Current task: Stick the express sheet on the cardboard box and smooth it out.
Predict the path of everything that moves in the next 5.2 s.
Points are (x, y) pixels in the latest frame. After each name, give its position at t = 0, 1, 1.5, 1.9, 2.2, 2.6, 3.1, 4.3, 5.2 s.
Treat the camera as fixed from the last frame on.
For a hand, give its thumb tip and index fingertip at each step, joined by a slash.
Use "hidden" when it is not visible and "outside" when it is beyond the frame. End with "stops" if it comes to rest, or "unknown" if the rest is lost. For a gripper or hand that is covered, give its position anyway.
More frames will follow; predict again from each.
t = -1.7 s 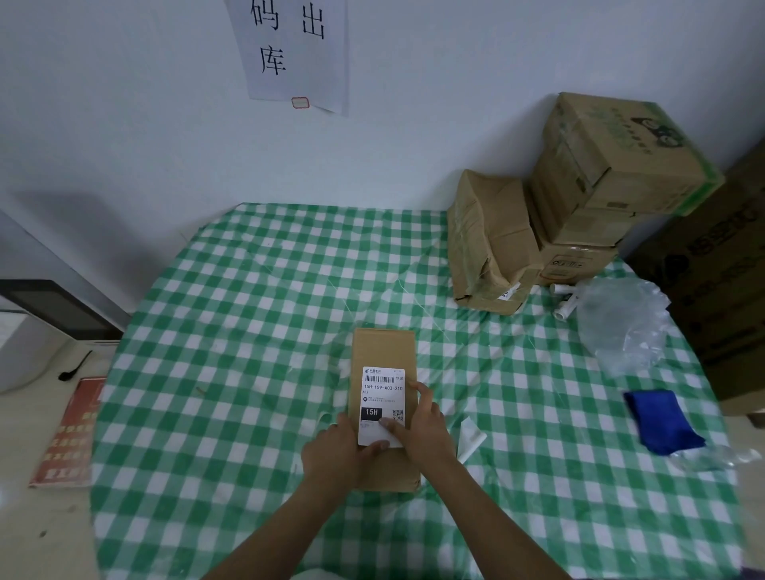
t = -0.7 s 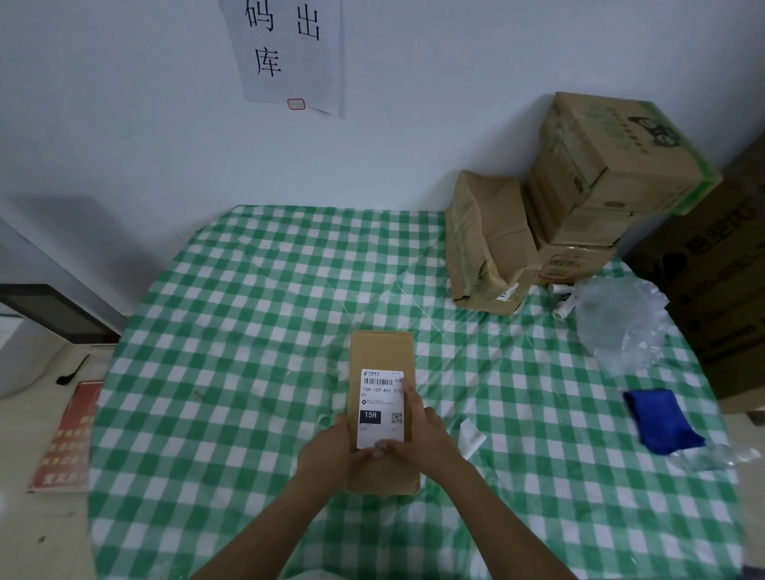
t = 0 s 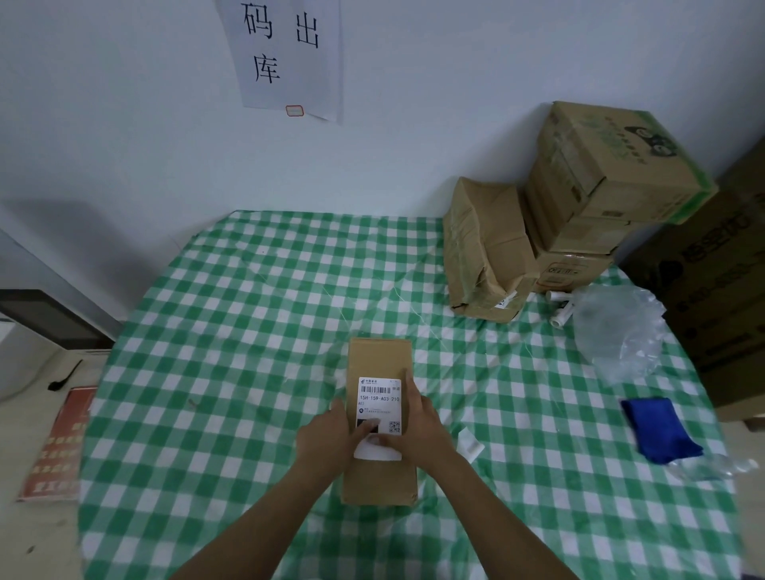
left hand: (376, 418)/(342, 412) (378, 383)/(351, 410) (374, 375)/(353, 413) (366, 372)/(351, 413) (361, 371)/(350, 412) (373, 387)/(353, 418) (367, 384)/(351, 419) (360, 394)/(349, 421) (368, 407)/(350, 430)
right hand: (367, 438)/(410, 366) (385, 381)/(405, 355) (384, 376)/(404, 353) (400, 385)/(407, 352) (410, 387)/(407, 352) (386, 378)/(406, 350) (400, 384)/(409, 353) (398, 388)/(406, 359) (384, 395)/(403, 358)

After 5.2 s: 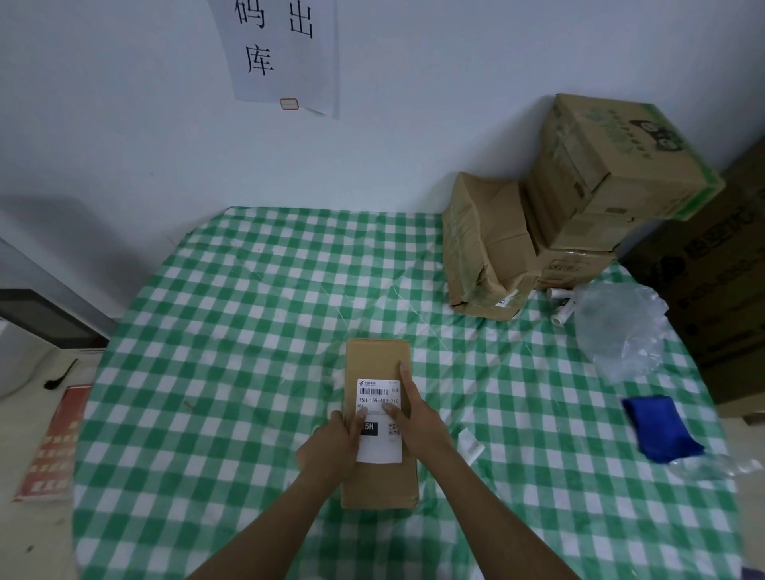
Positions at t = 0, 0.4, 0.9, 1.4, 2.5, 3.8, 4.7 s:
left hand: (366, 410)/(348, 433) (360, 407)/(350, 433) (368, 414)/(342, 431) (361, 416)/(344, 434) (356, 425)/(344, 447) (369, 442)/(348, 455) (379, 457)/(354, 457)
right hand: (382, 398)/(402, 360) (398, 395)/(403, 363) (377, 407)/(403, 368) (394, 408)/(405, 375) (403, 415)/(403, 383) (389, 435)/(400, 398) (374, 458)/(396, 398)

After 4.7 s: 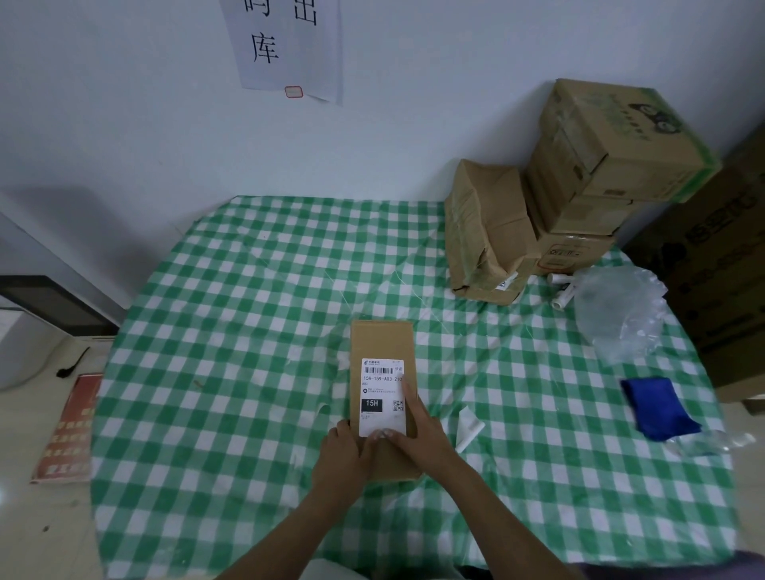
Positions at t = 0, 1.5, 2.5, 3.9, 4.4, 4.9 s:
left hand: (382, 428)/(358, 430) (369, 421)/(357, 430) (381, 428)/(357, 429) (377, 413)/(353, 427) (357, 404)/(348, 429) (347, 395)/(347, 404)
right hand: (377, 429)/(399, 374) (393, 419)/(402, 376) (389, 431)/(401, 379) (390, 408)/(398, 376) (415, 404)/(415, 375) (458, 446)/(468, 424)

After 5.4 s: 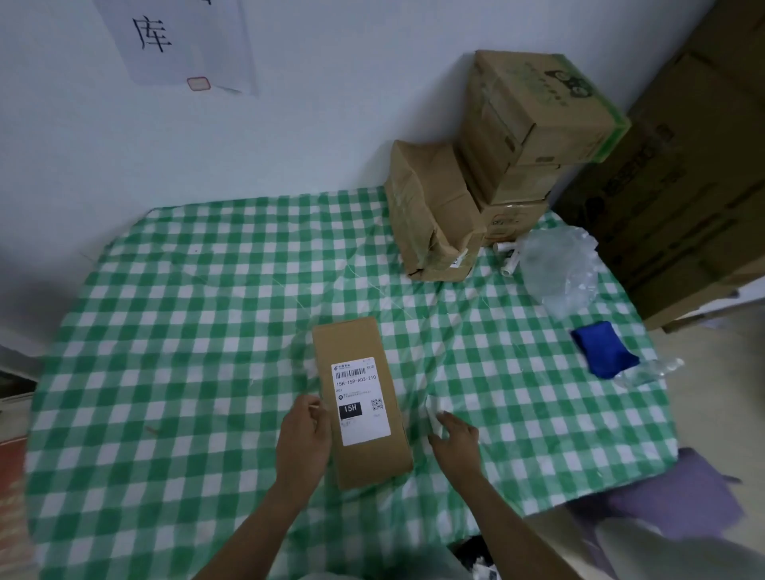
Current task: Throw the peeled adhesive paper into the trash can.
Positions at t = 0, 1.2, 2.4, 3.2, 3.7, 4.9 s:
white peeled adhesive backing paper: (434, 416) (530, 542) outside outside outside hidden
left hand: (320, 402)/(325, 406) (453, 491)/(455, 489) (540, 540)/(539, 544) (559, 564)/(560, 573) (513, 461)/(516, 470) (352, 421)/(335, 417)
right hand: (431, 435)/(440, 414) (528, 565)/(526, 538) outside outside (567, 466)/(558, 472) (388, 372)/(390, 382)

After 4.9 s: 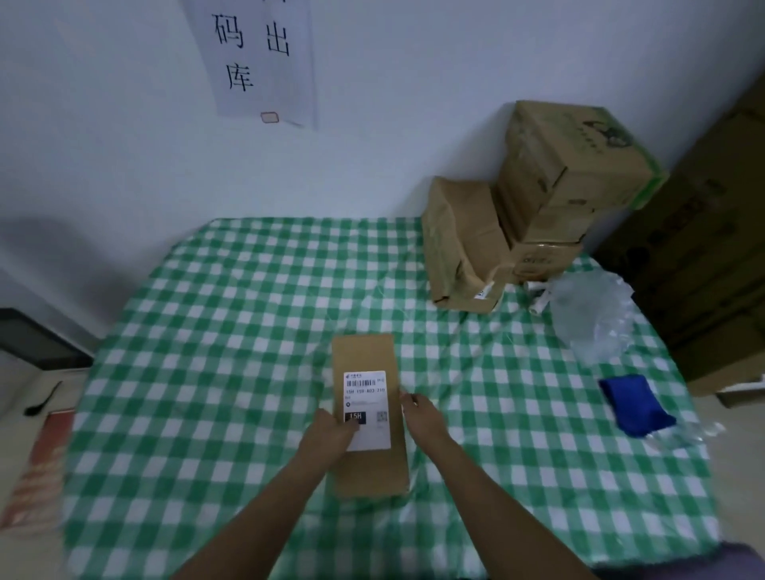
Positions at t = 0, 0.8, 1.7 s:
long brown cardboard box with shipping label: (367, 413) (363, 368) (362, 372)
left hand: (358, 428)/(342, 423) (337, 411)/(346, 365) (331, 371)/(333, 369)
right hand: (399, 387)/(401, 400) (363, 389)/(385, 359) (377, 390)/(389, 386)

